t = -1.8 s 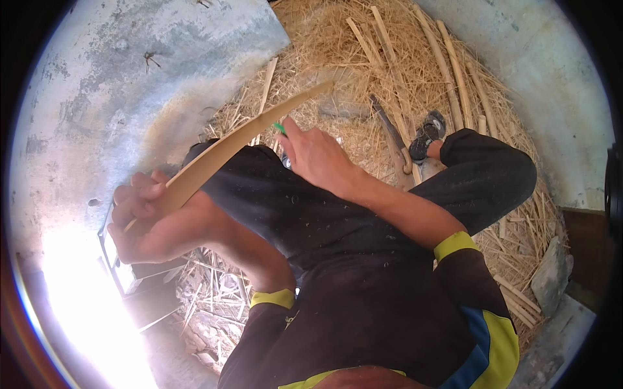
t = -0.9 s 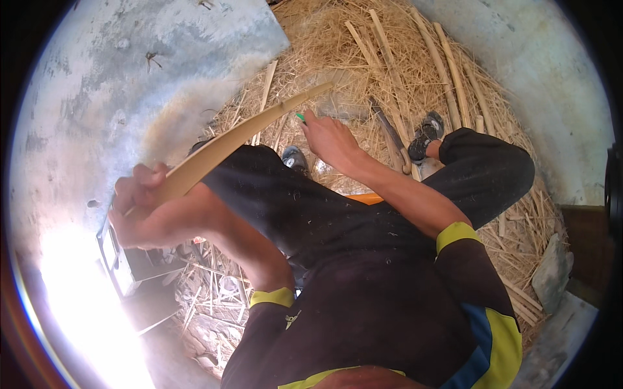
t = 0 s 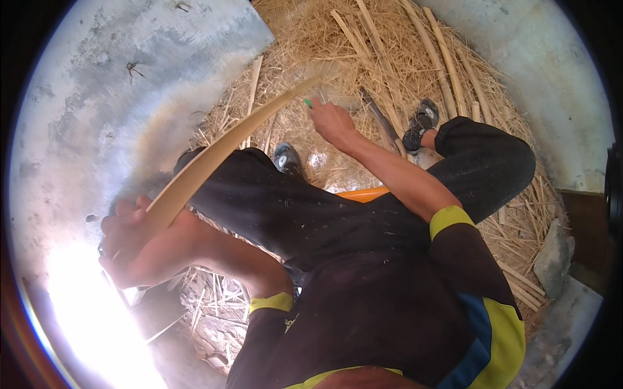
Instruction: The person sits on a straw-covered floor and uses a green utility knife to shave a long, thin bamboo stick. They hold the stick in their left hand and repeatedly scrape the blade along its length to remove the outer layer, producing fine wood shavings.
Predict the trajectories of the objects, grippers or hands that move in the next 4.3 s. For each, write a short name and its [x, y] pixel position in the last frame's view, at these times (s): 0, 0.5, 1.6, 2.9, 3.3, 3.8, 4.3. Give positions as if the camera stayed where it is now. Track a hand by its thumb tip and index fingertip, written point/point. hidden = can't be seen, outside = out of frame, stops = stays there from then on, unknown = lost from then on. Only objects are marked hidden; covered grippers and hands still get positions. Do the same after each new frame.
long thin bamboo strip: [224, 146] [225, 145] [219, 150] [214, 173] [217, 176] [224, 163] [223, 160]
green utility knife: [309, 103] [287, 111] [304, 97] [327, 100] [287, 122] [297, 117] [284, 115]
left hand: [104, 249]/[125, 237] [107, 259]/[133, 244] [108, 248]/[141, 248] [114, 257]/[152, 243] [118, 272]/[157, 244] [113, 266]/[153, 246] [111, 264]/[147, 251]
right hand: [312, 110]/[317, 106] [297, 117]/[304, 114] [312, 110]/[316, 107] [314, 98]/[314, 101] [288, 135]/[295, 128] [296, 128]/[303, 121] [288, 123]/[294, 114]

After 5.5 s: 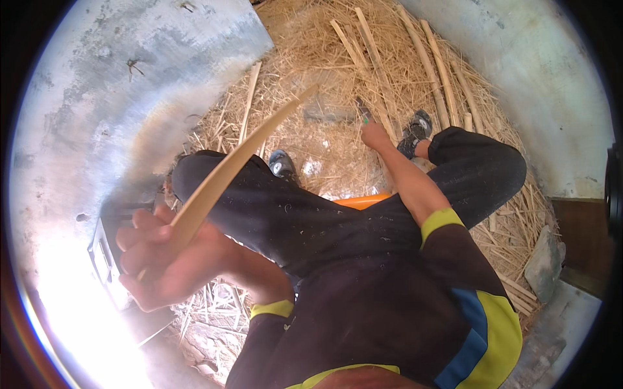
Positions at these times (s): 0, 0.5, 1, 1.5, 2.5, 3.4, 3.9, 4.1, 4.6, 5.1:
long thin bamboo strip: [236, 160] [239, 155] [242, 156] [239, 171] [237, 158] [236, 160] [232, 161] [236, 155] [229, 161] [213, 194]
green utility knife: [366, 120] [304, 116] [360, 125] [276, 156] [282, 153] [299, 127] [286, 132] [307, 121] [312, 114] [279, 137]
left hand: [122, 277]/[159, 255] [117, 280]/[156, 255] [129, 292]/[172, 275] [158, 300]/[192, 285] [144, 285]/[171, 278] [145, 289]/[175, 277] [138, 277]/[168, 274] [141, 284]/[171, 275] [134, 279]/[167, 270] [141, 282]/[176, 258]
right hand: [362, 126]/[365, 122] [304, 121]/[310, 117] [359, 127]/[364, 130] [281, 165]/[286, 154] [282, 169]/[291, 160] [294, 144]/[304, 138] [297, 138]/[304, 132] [309, 128]/[315, 124] [318, 123]/[324, 118] [283, 148]/[293, 145]

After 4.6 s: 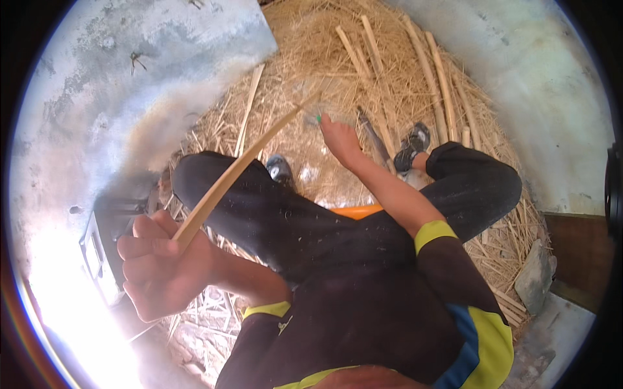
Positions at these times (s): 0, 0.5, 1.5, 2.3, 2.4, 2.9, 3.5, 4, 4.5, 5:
long thin bamboo strip: [240, 163] [224, 197] [240, 185] [247, 179] [249, 172] [253, 165] [237, 155] [236, 186] [244, 164] [250, 163]
green utility knife: [319, 119] [288, 141] [289, 176] [309, 142] [298, 143] [322, 128] [291, 119] [303, 109] [294, 126] [300, 149]
left hand: [135, 279]/[169, 270] [142, 282]/[179, 259] [163, 295]/[204, 268] [152, 296]/[197, 268] [156, 294]/[195, 271] [150, 288]/[186, 269] [123, 252]/[154, 253] [129, 251]/[178, 229] [119, 255]/[158, 244] [155, 256]/[176, 248]
right hand: [324, 129]/[330, 124] [291, 152]/[300, 150] [286, 183]/[298, 175] [307, 150]/[316, 144] [303, 152]/[312, 147] [316, 134]/[324, 134] [292, 126]/[299, 121] [311, 118]/[314, 113] [293, 137]/[301, 134] [298, 160]/[312, 158]

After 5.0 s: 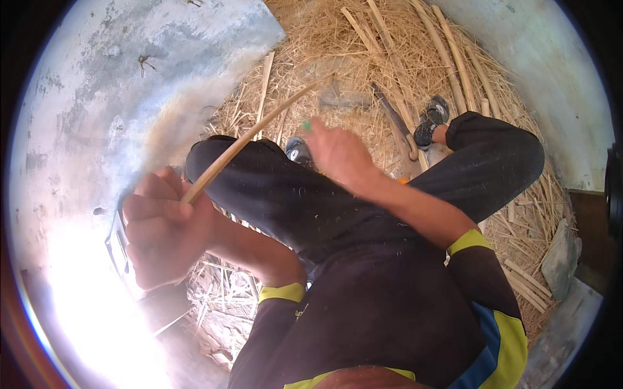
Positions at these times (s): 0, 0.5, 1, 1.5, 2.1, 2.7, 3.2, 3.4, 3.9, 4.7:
long thin bamboo strip: [245, 138] [251, 141] [254, 132] [226, 149] [228, 145] [242, 138] [240, 131] [238, 135] [227, 131] [227, 139]
green utility knife: [307, 126] [290, 140] [295, 116] [301, 114] [326, 111] [314, 110] [316, 101] [298, 106] [342, 104] [289, 108]
left hand: [158, 230]/[182, 226] [157, 245]/[171, 243] [145, 230]/[169, 235] [122, 224]/[152, 222] [118, 223]/[152, 219] [136, 225]/[167, 233] [124, 225]/[150, 227] [130, 221]/[146, 227] [117, 220]/[144, 226] [117, 224]/[146, 226]
right hand: [306, 138]/[320, 135] [295, 144]/[306, 140] [301, 127]/[311, 126] [301, 122]/[311, 118] [320, 118]/[331, 116] [312, 113]/[322, 110] [310, 109]/[318, 107] [295, 112]/[302, 107] [343, 110]/[349, 108] [304, 112]/[311, 109]

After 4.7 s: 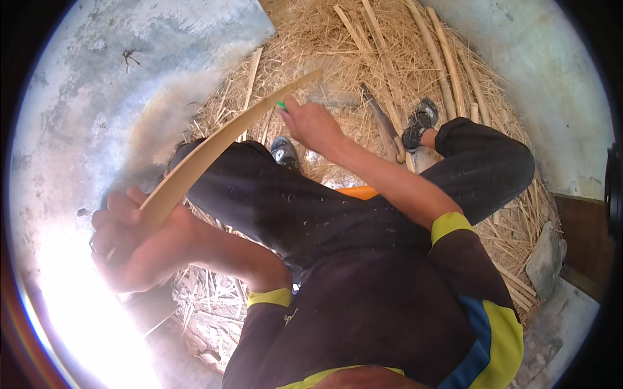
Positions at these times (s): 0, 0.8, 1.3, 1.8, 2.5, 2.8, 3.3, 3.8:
long thin bamboo strip: [219, 142] [224, 147] [241, 159] [255, 171] [247, 158] [238, 161] [233, 145] [236, 139]
green utility knife: [280, 105] [301, 88] [324, 97] [296, 145] [279, 133] [354, 112] [288, 118] [313, 103]
left hand: [98, 241]/[130, 242] [106, 250]/[139, 250] [130, 276]/[172, 258] [232, 268]/[210, 271] [153, 288]/[181, 266] [136, 276]/[167, 257] [115, 263]/[152, 257] [115, 266]/[152, 259]
right hand: [296, 110]/[303, 107] [302, 97]/[309, 93] [316, 96]/[320, 102] [300, 154]/[311, 149] [285, 143]/[294, 137] [347, 114]/[352, 111] [290, 127]/[302, 125] [307, 110]/[316, 109]

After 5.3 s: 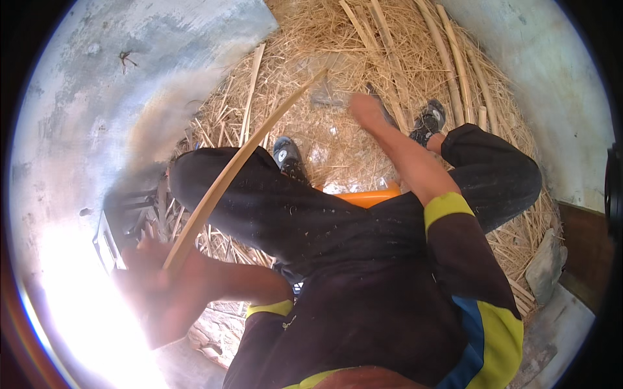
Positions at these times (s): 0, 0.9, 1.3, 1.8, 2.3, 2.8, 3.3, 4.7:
long thin bamboo strip: [237, 161] [228, 202] [227, 197] [220, 195] [232, 187] [231, 176] [228, 177] [223, 186]
green utility knife: [350, 100] [271, 175] [265, 174] [261, 167] [286, 140] [284, 134] [306, 143] [275, 163]
left hand: [132, 310]/[161, 305] [147, 343]/[190, 313] [135, 331]/[174, 307] [128, 320]/[168, 305] [136, 321]/[171, 305] [139, 316]/[162, 300] [134, 309]/[158, 295] [131, 317]/[165, 299]
right hand: [357, 105]/[360, 105] [275, 184]/[295, 181] [266, 180]/[289, 179] [264, 171]/[285, 172] [284, 141]/[301, 151] [286, 140]/[299, 149] [303, 114]/[316, 155] [274, 166]/[287, 164]

